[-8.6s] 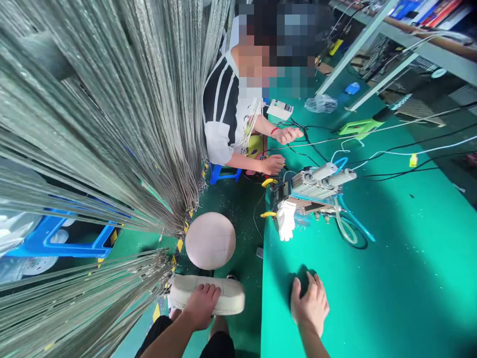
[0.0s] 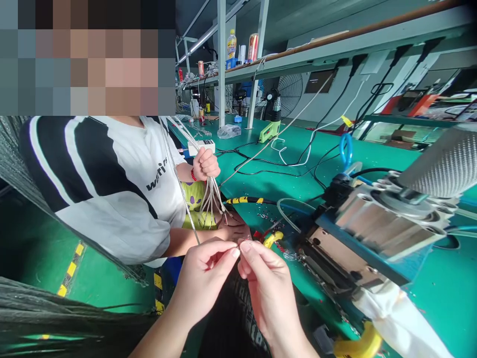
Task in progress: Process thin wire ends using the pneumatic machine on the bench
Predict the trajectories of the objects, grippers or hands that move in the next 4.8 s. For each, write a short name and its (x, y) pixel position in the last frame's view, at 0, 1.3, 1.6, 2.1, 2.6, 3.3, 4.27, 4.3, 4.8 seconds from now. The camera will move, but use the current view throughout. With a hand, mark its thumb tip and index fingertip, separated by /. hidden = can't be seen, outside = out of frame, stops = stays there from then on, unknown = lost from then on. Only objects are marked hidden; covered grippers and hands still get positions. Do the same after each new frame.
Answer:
left hand: (239, 248)/(244, 255) (236, 247)/(236, 257) (236, 250)/(235, 258) (233, 249)/(233, 257) (232, 252)/(232, 264) (224, 255)/(222, 268) (226, 252)/(225, 268) (226, 253)/(225, 268) (227, 250)/(230, 264)
right hand: (243, 244)/(241, 261) (241, 253)/(239, 278) (241, 248)/(236, 258) (238, 245)/(232, 251) (235, 253)/(229, 253) (229, 251)/(224, 272) (235, 259)/(225, 255) (235, 258)/(225, 257) (240, 252)/(230, 258)

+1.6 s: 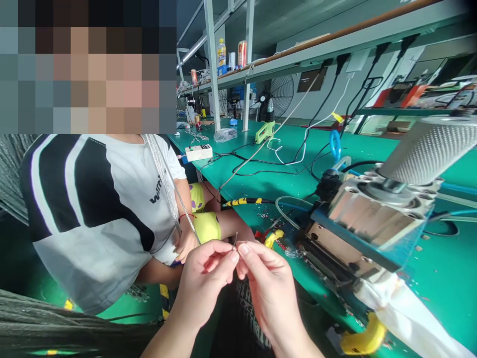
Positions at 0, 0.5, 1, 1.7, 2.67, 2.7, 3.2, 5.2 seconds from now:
silver braided cable with thin wire ends: (198, 239) (197, 238) (195, 241) (192, 239) (195, 241) (195, 241) (191, 242) (178, 238)
left hand: (237, 251)/(236, 259) (234, 250)/(234, 258) (232, 253)/(233, 265) (225, 256)/(224, 269) (226, 253)/(226, 268) (227, 254)/(226, 268) (227, 251)/(231, 265) (240, 253)/(242, 272)
right hand: (241, 248)/(237, 258) (238, 245)/(232, 251) (235, 253)/(229, 253) (229, 251)/(224, 272) (235, 258)/(225, 255) (235, 258)/(225, 257) (240, 251)/(230, 258) unknown

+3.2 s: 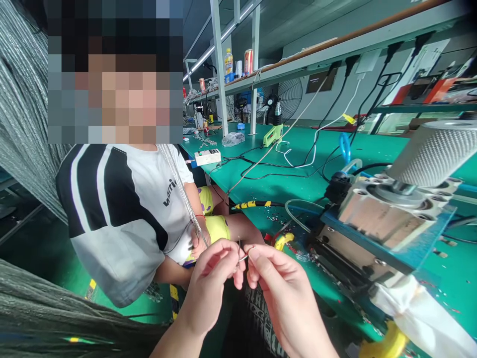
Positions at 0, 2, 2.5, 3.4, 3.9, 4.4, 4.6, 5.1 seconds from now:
silver braided cable with thin wire ends: (204, 241) (192, 236) (184, 236) (178, 237) (189, 252) (211, 259) (213, 255) (212, 245)
left hand: (238, 250)/(242, 264) (250, 251)/(252, 270) (226, 232)/(228, 247) (214, 225)/(216, 240) (237, 240)/(237, 254) (268, 262)/(267, 280) (268, 258)/(267, 269) (258, 245)/(255, 257)

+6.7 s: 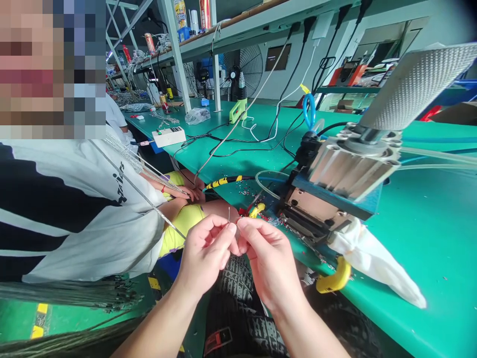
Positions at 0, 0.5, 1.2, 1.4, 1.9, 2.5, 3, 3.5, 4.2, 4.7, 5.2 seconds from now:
silver braided cable with thin wire ends: (179, 232) (176, 234) (176, 235) (176, 236) (186, 239) (224, 230) (231, 235) (236, 231) (238, 232) (231, 235) (208, 240)
left hand: (233, 223)/(231, 236) (231, 222)/(227, 235) (231, 223)/(227, 238) (230, 222)/(227, 235) (239, 226)/(232, 237) (285, 219)/(279, 229) (287, 218)/(279, 231) (293, 211)/(285, 226) (292, 211)/(284, 223) (284, 215)/(279, 229) (271, 230)/(272, 237)
right hand: (241, 221)/(236, 230) (241, 220)/(238, 226) (238, 221)/(235, 230) (238, 219)/(235, 232) (247, 223)/(244, 232) (287, 243)/(296, 226) (292, 248)/(295, 235) (287, 251)/(295, 222) (289, 251)/(295, 222) (286, 256)/(298, 228) (279, 233)/(268, 234)

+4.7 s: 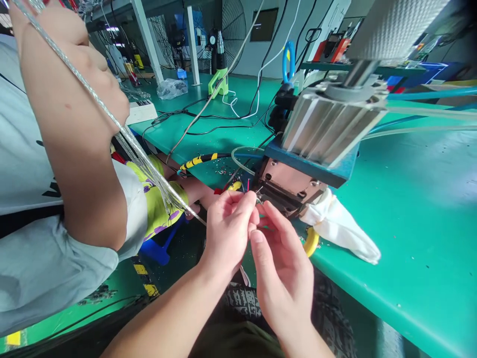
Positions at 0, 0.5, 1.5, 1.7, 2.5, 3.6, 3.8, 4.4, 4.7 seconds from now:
silver braided cable with thin wire ends: (198, 217) (166, 225) (126, 214) (126, 216) (117, 215) (133, 214) (139, 211) (149, 214) (144, 212)
left hand: (256, 190)/(250, 206) (240, 208)/(242, 215) (214, 208)/(211, 229) (213, 207)/(212, 225) (205, 198)/(209, 209) (214, 200)/(214, 217) (211, 198)/(210, 212) (236, 226)/(238, 231) (232, 223)/(217, 221)
right hand: (256, 233)/(269, 203) (248, 210)/(237, 212) (216, 206)/(212, 219) (216, 203)/(214, 212) (213, 202)/(208, 201) (224, 198)/(219, 207) (233, 194)/(229, 208) (248, 199)/(245, 213) (234, 212)/(228, 221)

